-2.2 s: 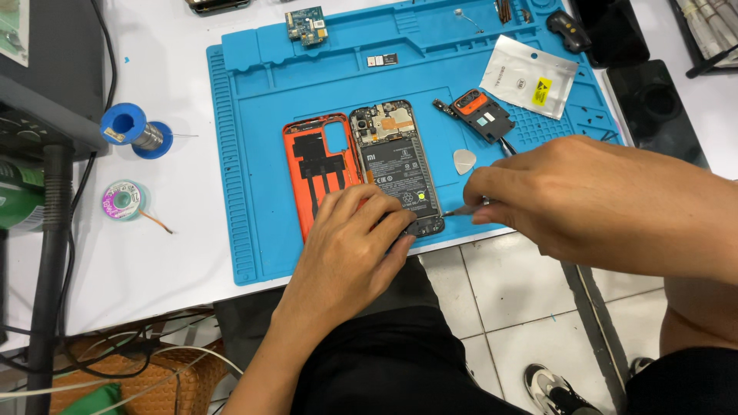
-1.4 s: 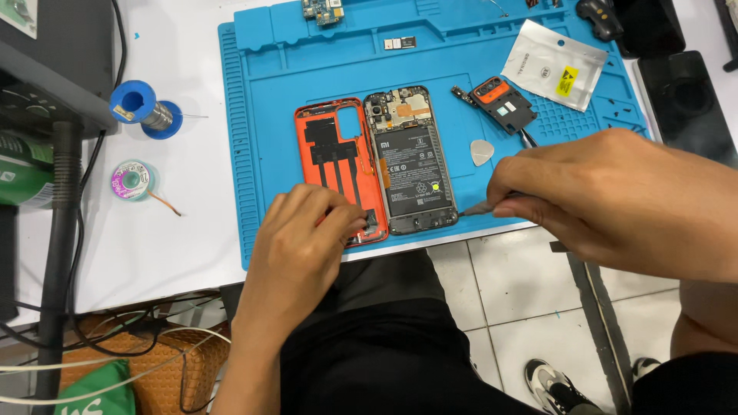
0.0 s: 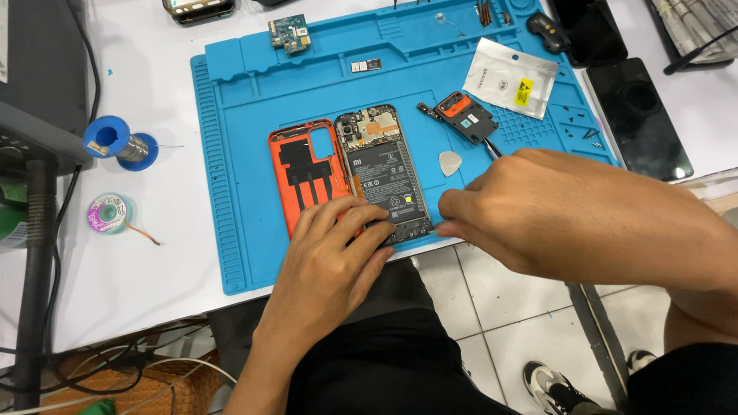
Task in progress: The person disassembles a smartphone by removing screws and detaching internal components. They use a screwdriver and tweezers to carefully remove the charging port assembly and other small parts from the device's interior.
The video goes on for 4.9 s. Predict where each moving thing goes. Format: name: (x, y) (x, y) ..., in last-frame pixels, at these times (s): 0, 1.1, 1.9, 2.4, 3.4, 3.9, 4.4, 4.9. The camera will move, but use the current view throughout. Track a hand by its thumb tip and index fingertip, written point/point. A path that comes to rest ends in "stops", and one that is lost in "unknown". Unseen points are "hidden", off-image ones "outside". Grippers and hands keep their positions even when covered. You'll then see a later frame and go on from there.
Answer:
silver precision screwdriver: hidden (450, 222) (458, 215) (417, 227) (376, 240) stops
left hand: (390, 247)/(390, 229) (390, 247)/(390, 231) (397, 247)/(391, 228) (331, 239)/(329, 241) (360, 260)/(365, 233) (362, 255)/(367, 230) (360, 255)/(368, 224) (363, 255)/(366, 230)
right hand: (449, 238)/(500, 230) (514, 216)/(474, 232) (485, 228)/(467, 222) (446, 228)/(432, 225) (388, 247)/(426, 228) (378, 270)/(423, 241) (378, 281)/(378, 235) (385, 285)/(394, 236)

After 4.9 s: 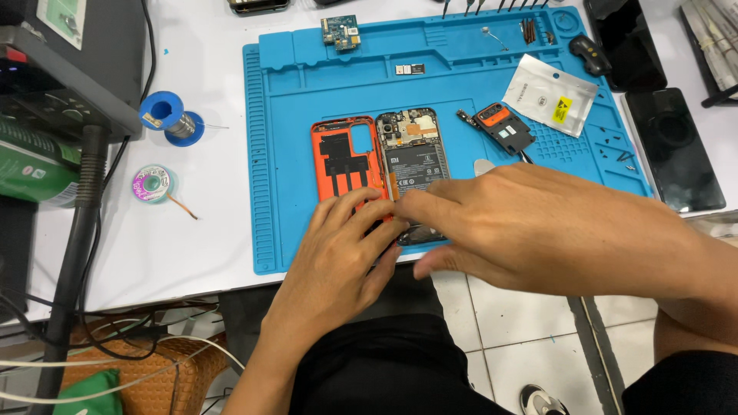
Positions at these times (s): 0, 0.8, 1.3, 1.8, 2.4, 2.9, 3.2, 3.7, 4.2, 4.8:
silver precision screwdriver: (422, 234) (420, 234) (424, 233) (505, 190) (552, 181) (574, 171) (581, 170) (631, 141) (583, 165) (553, 157)
black loudspeaker cover: (419, 236) (419, 236) (419, 236) (419, 236) (464, 227) (465, 228) (465, 228) (466, 229) (361, 211) (364, 200)
left hand: (399, 247)/(405, 223) (397, 246)/(403, 223) (397, 246)/(399, 226) (360, 232)/(371, 222) (418, 231)/(422, 249) (419, 231)/(433, 271) (438, 230)/(439, 273) (430, 211)/(439, 231) (329, 202)/(347, 197) (351, 191)/(345, 196)
right hand: (422, 277)/(435, 231) (431, 255)/(446, 240) (468, 239)/(439, 239) (502, 202)/(484, 189) (571, 190)/(555, 172) (589, 177)/(578, 159) (605, 175)/(593, 157) (642, 133)/(642, 127) (585, 173)/(592, 164) (530, 175)/(533, 178)

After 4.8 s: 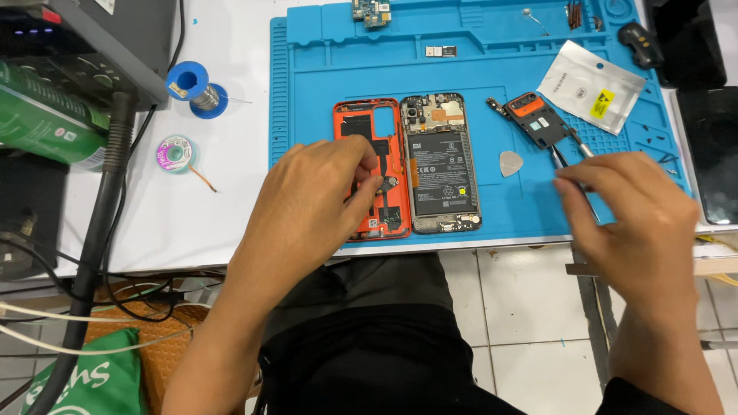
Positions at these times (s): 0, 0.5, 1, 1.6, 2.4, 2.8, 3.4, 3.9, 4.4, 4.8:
silver precision screwdriver: (588, 156) (589, 158) (606, 178) stops
black loudspeaker cover: (384, 187) (384, 187) (376, 191) (365, 196) stops
left hand: (371, 177)/(365, 181) (384, 180)/(372, 186) (405, 204)/(397, 209) (437, 226)/(426, 236) (432, 220)/(422, 238) (433, 221)/(425, 237) (428, 219)/(424, 238) (434, 222)/(425, 238) (446, 220)/(430, 234) (447, 227)/(438, 228)
right hand: (561, 174)/(564, 176) (549, 134)/(544, 126) (480, 219)/(484, 214) (468, 211)/(483, 225) (471, 212)/(468, 210) (468, 222)/(466, 224) (464, 221)/(476, 228) (471, 223)/(484, 234) (472, 218)/(489, 238) (475, 212)/(487, 225)

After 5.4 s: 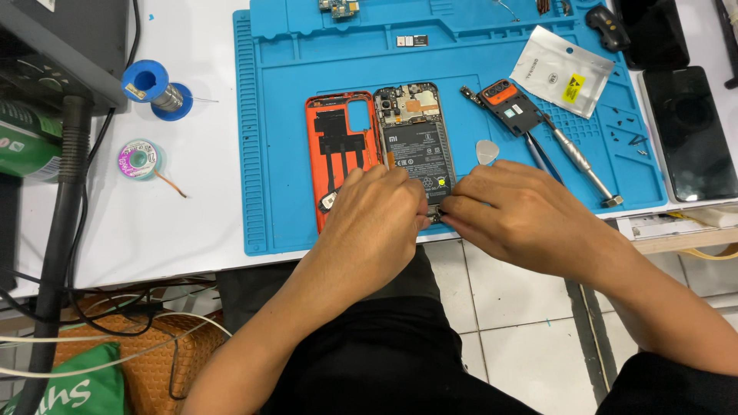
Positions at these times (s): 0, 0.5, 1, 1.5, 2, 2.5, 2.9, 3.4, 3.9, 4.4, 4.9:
small charging port board: (435, 216) (435, 216) (435, 216) (435, 216) (435, 216) (435, 216) (435, 216) (443, 213) (456, 225) (494, 198) (494, 198)
black and orange camera cover plate: (511, 107) (511, 107) (511, 107) (511, 107) (511, 107) (511, 107) (511, 107) (511, 107) (511, 107) (511, 107) (495, 98)
left hand: (423, 214)/(417, 217) (425, 211)/(417, 221) (427, 214)/(418, 222) (427, 214)/(419, 222) (424, 214)/(418, 223) (424, 211)/(420, 222) (426, 212)/(419, 221) (421, 214)/(418, 221) (438, 239)/(439, 212) (418, 208)/(415, 204) (412, 205)/(410, 205)
right hand: (449, 217)/(450, 209) (446, 208)/(449, 210) (449, 208)/(446, 207) (448, 206)/(447, 205) (443, 206)/(440, 201) (452, 207)/(448, 207) (449, 201)/(445, 197) (460, 216)/(451, 212) (485, 218)/(483, 234) (509, 187)/(512, 186) (483, 102)/(481, 86)

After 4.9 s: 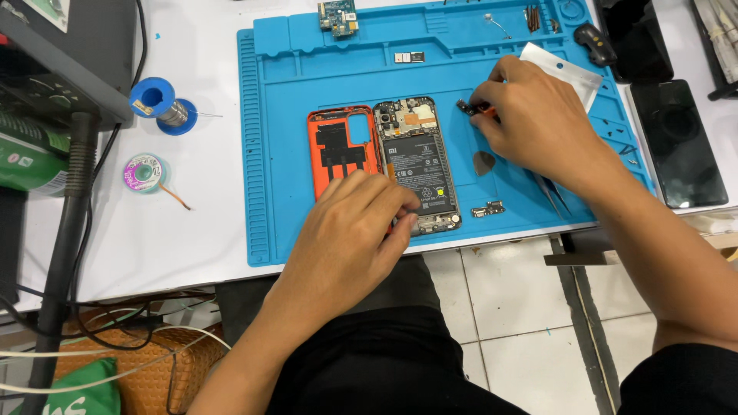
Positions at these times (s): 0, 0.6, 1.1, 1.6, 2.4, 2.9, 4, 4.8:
small charging port board: (468, 108) (468, 123) (443, 188) (445, 197) (477, 185) (496, 188) (451, 226) (442, 223)
black and orange camera cover plate: (489, 112) (498, 113) (506, 115) stops
left hand: (412, 215)/(410, 216) (424, 198)/(425, 186) (434, 184)/(437, 168) (432, 194)/(439, 194) (431, 213)/(431, 210) (423, 207)/(423, 227) (435, 209)/(421, 218) (432, 206)/(418, 220)
right hand: (478, 115)/(475, 100) (473, 124)/(466, 119) (448, 196)/(438, 192) (454, 209)/(446, 199) (488, 199)/(485, 189) (505, 203)/(503, 193) (457, 235)/(459, 230) (450, 227)/(454, 229)

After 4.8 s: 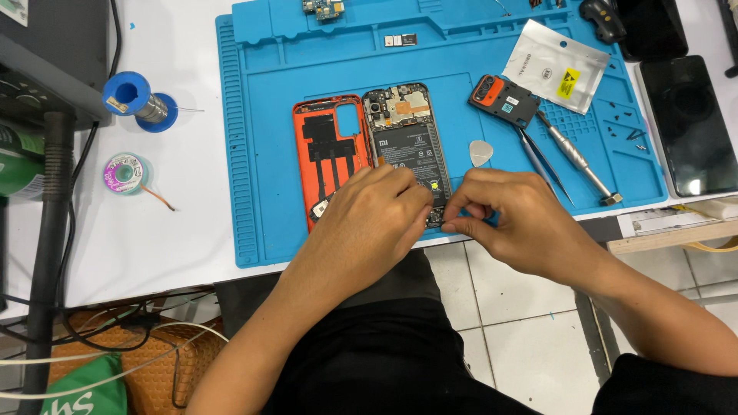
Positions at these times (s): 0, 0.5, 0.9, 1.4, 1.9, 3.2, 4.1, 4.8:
small charging port board: (436, 220) (439, 216) (436, 216) (440, 216) (450, 243) (455, 237) (438, 218) (430, 219)
left hand: (426, 203)/(411, 217) (427, 206)/(416, 211) (424, 206)/(416, 214) (426, 205)/(414, 213) (428, 203)/(416, 212) (428, 202)/(418, 211) (429, 200)/(411, 215) (418, 236)/(406, 221)
right hand: (446, 223)/(450, 225) (452, 215)/(456, 214) (446, 215)/(448, 210) (451, 214)/(457, 218) (469, 229)/(465, 230) (478, 229)/(478, 232) (445, 208)/(456, 217) (443, 212)/(451, 216)

